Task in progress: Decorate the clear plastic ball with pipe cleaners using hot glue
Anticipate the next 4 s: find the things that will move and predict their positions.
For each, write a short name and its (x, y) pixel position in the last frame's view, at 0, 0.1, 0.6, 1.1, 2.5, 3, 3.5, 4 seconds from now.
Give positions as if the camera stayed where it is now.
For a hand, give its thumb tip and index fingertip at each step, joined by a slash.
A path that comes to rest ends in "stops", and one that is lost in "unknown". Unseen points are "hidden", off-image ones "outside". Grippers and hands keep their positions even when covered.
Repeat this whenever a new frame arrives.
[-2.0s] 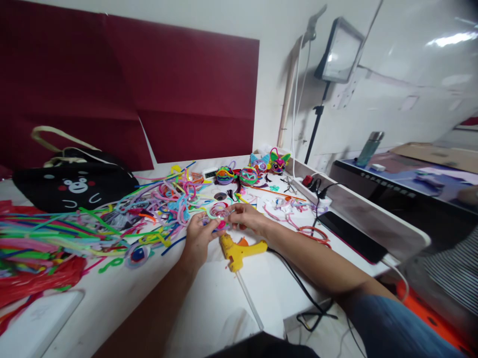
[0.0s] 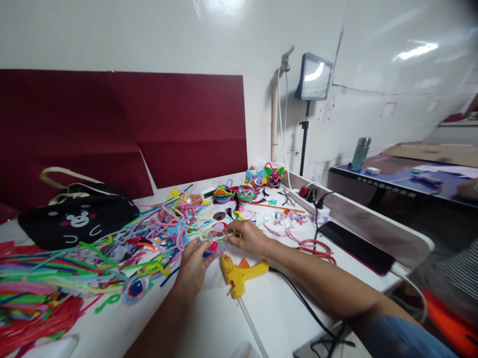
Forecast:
right hand: (226, 239)/(223, 235) (225, 239)/(223, 235) (225, 241)/(222, 238) (228, 203)/(222, 198) (224, 213)/(226, 213) (224, 213)/(225, 214) (229, 214)/(224, 215) (227, 238)/(229, 238)

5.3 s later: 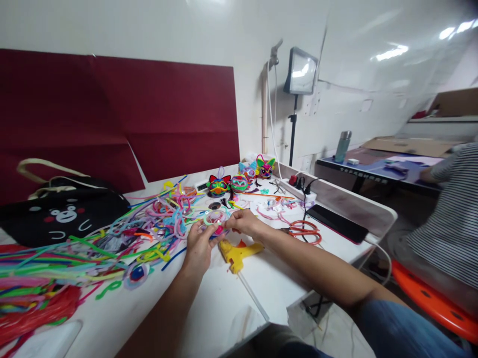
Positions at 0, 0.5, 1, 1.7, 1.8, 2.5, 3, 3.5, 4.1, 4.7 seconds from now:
clear plastic ball with pipe cleaners attached: (216, 222) (215, 222) (215, 222) (213, 223) (214, 223) (214, 223) (214, 223) (214, 221) (209, 219) (206, 217)
left hand: (219, 224)/(209, 220) (217, 224)/(207, 221) (216, 223)/(206, 220) (215, 223)/(206, 221) (216, 223)/(207, 220) (217, 224)/(207, 224) (217, 224)/(208, 222) (215, 223)/(204, 222) (210, 221)/(199, 219) (208, 219)/(195, 214)
right hand: (224, 227)/(230, 227) (222, 225)/(230, 227) (221, 225)/(229, 226) (222, 227)/(230, 226) (222, 227)/(231, 227) (223, 226)/(233, 227) (222, 225)/(233, 228) (230, 224)/(231, 223) (258, 258)/(239, 247) (244, 260)/(237, 253)

